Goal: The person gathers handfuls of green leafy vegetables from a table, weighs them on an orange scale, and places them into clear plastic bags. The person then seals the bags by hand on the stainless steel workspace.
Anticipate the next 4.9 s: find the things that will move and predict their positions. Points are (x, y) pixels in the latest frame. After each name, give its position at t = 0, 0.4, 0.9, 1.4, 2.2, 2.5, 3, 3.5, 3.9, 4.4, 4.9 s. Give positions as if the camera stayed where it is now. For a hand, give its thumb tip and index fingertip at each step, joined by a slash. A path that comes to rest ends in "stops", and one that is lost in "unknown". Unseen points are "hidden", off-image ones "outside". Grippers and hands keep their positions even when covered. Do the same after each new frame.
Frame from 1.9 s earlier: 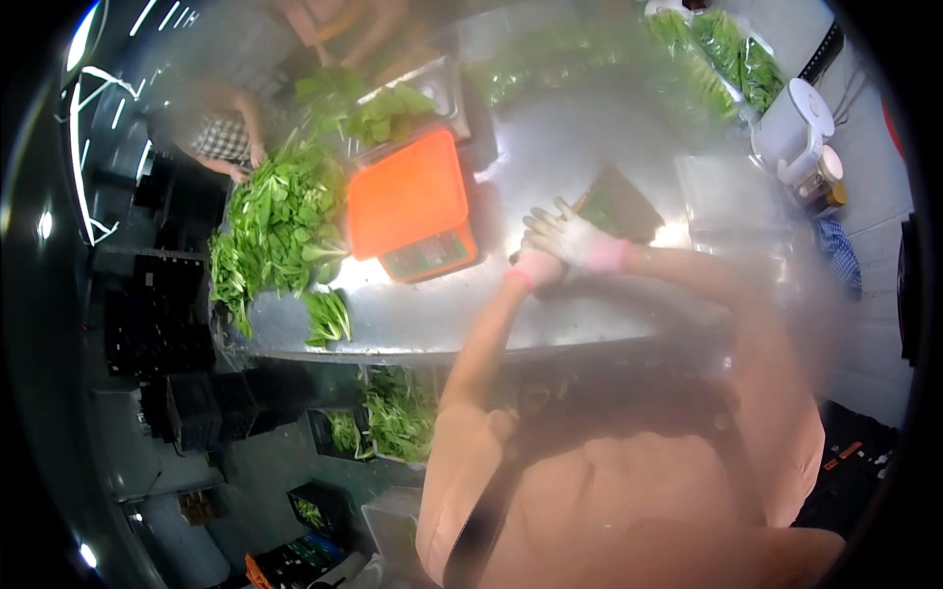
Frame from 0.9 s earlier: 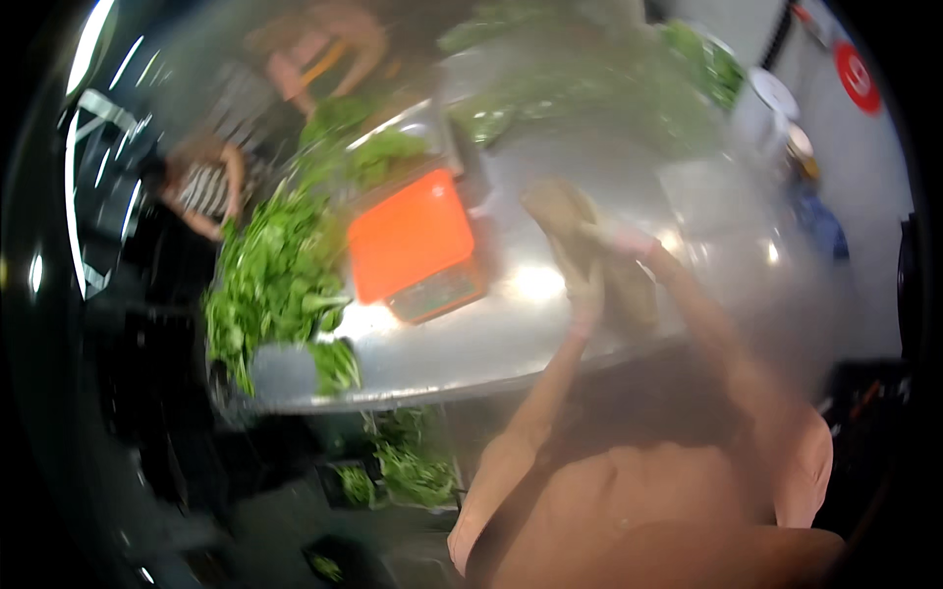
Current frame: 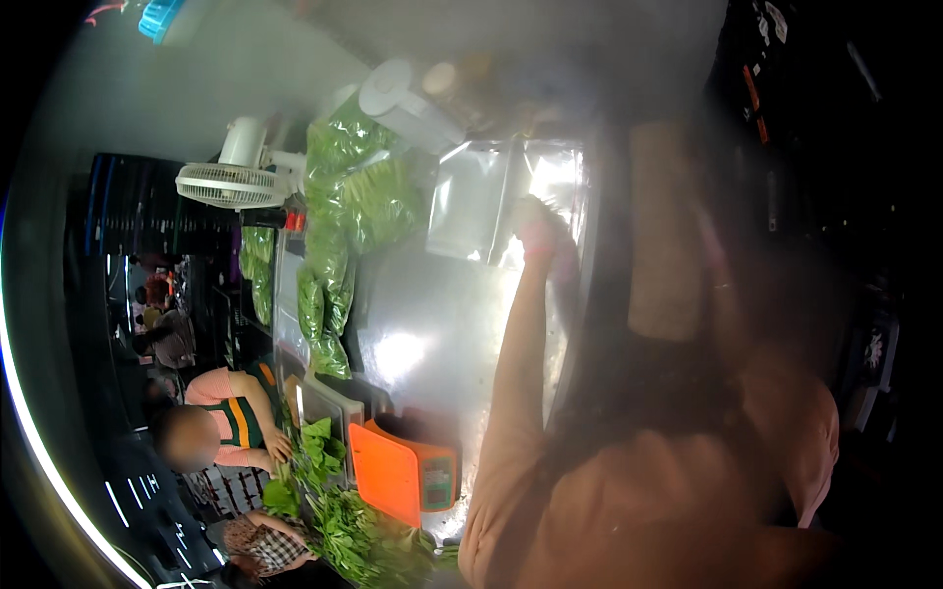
brown wrapping sheet: (663, 233) (623, 233) (569, 213) (502, 280) (505, 337) (505, 348) (481, 362) (486, 355) (484, 356) (470, 362) (455, 351)
clear plastic bag: (474, 202) (477, 202) (376, 325) (445, 370) (425, 377) (433, 394) (414, 390) (410, 376) (407, 380) (405, 372) (408, 365)
left hand: (543, 211)/(537, 209) (498, 209)/(502, 209) (365, 341)/(374, 339) (471, 362)/(473, 362) (443, 371)/(442, 369) (438, 371)/(434, 368) (419, 380)/(412, 377) (427, 350)/(424, 345) (427, 366)/(421, 360) (464, 379)/(429, 394) (473, 358)/(470, 351)
right hand: (683, 193)/(662, 190) (620, 178)/(598, 183) (554, 179)/(544, 187) (478, 292)/(453, 269) (493, 361)/(449, 345) (476, 374)/(441, 351) (435, 370)/(426, 360) (451, 373)/(436, 360) (441, 365)/(421, 342) (437, 373)/(409, 336) (428, 365)/(395, 331)

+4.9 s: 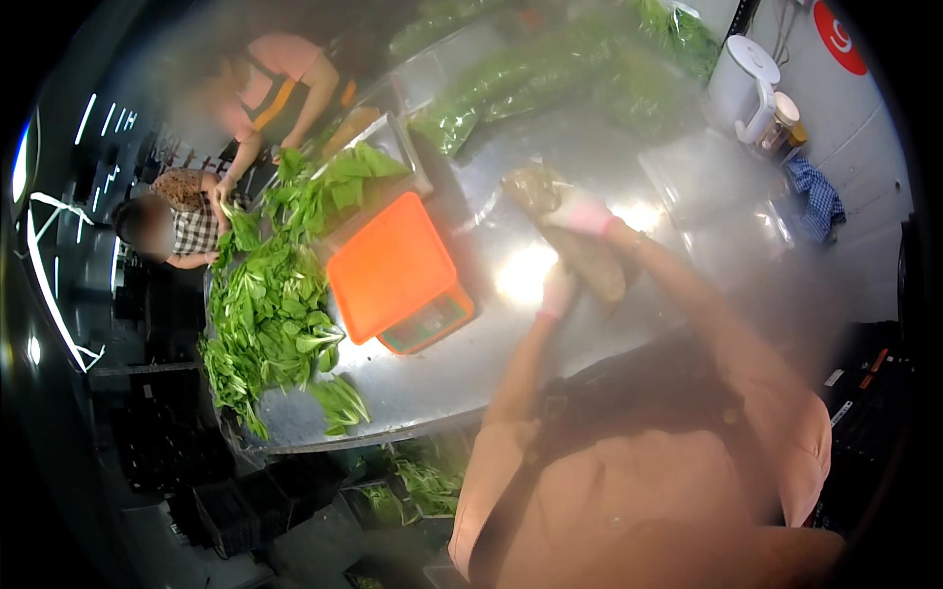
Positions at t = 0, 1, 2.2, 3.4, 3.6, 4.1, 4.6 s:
brown wrapping sheet: (570, 240) (572, 249) (546, 245) (603, 233) (592, 226) (588, 228) (589, 262)
bunch of leafy greens: hidden (521, 233) (514, 226) (591, 215) (576, 197) (580, 217) hidden
clear plastic bag: (528, 203) (528, 239) (520, 236) (597, 233) (587, 222) (580, 232) (588, 265)
left hand: (570, 260)/(571, 253) (580, 273)/(575, 261) (576, 242)/(568, 235) (606, 252)/(535, 186) (585, 237)/(527, 188) (564, 220)/(555, 206) (578, 237)/(555, 205)
right hand: (548, 223)/(551, 171) (527, 252)/(504, 228) (525, 231)/(511, 211) (593, 218)/(568, 192) (608, 212)/(602, 203) (591, 222)/(591, 217) (595, 226)/(589, 227)

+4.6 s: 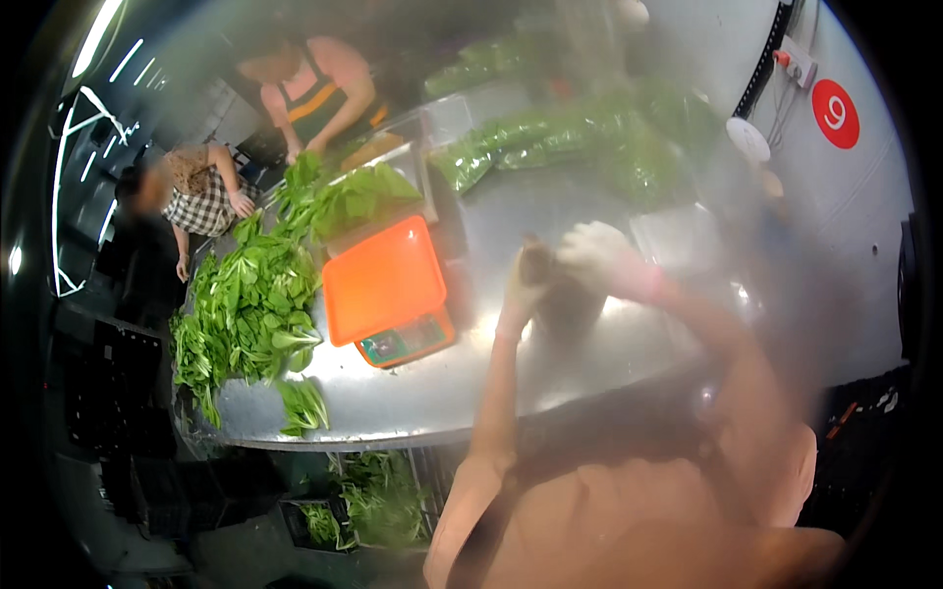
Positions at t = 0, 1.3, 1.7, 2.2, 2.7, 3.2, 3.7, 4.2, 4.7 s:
brown wrapping sheet: (569, 287) (702, 271) stops
bunch of leafy greens: hidden (564, 280) (563, 282) (562, 282) (557, 285) (543, 286) (543, 283) (546, 287) (553, 280)
clear plastic bag: (566, 306) (564, 280) (562, 282) (561, 283) (556, 286) (543, 286) (543, 284) (546, 283) (553, 276)
left hand: (560, 279)/(544, 248) (526, 267)/(514, 247) (527, 277)/(504, 250) (514, 277)/(507, 283) (492, 292)/(486, 300) (483, 275)/(478, 261) (483, 266)/(483, 261) (472, 285)/(472, 283) (481, 286)/(486, 283)
right hand: (577, 263)/(572, 263) (615, 241)/(611, 226) (596, 227)/(593, 228) (607, 225)/(602, 229) (626, 240)/(623, 244) (599, 228)/(594, 228) (608, 227)/(602, 232) (619, 237)/(613, 244) (615, 232)/(609, 240)

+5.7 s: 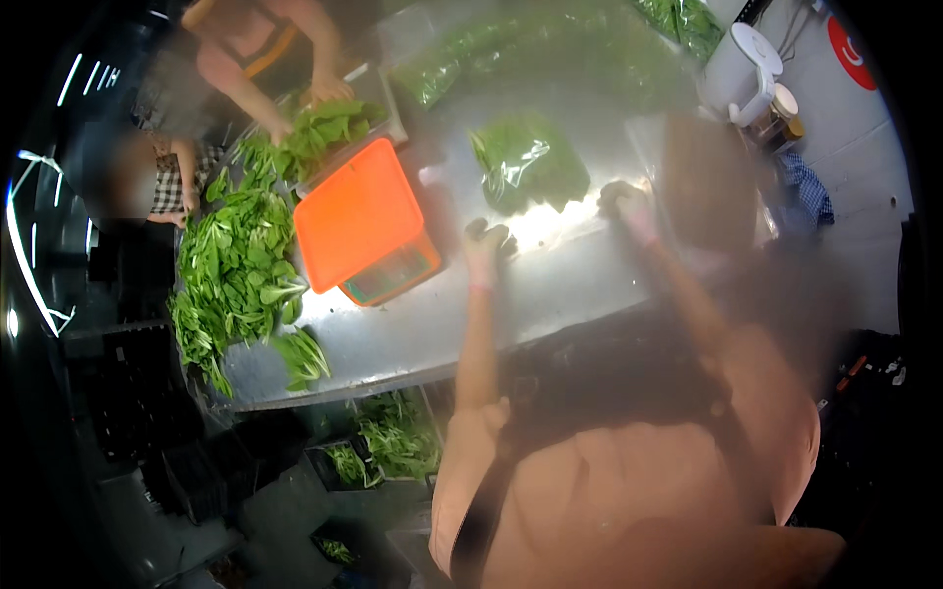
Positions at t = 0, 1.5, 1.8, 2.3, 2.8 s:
left hand: (498, 228)/(493, 223) (499, 246)/(504, 252) (502, 247)/(504, 251) (511, 243)/(511, 247) (500, 248)/(500, 253)
right hand: (617, 203)/(605, 201) (700, 365)/(706, 360) (578, 263)/(577, 250) (519, 260)/(520, 250) (694, 371)/(697, 369)

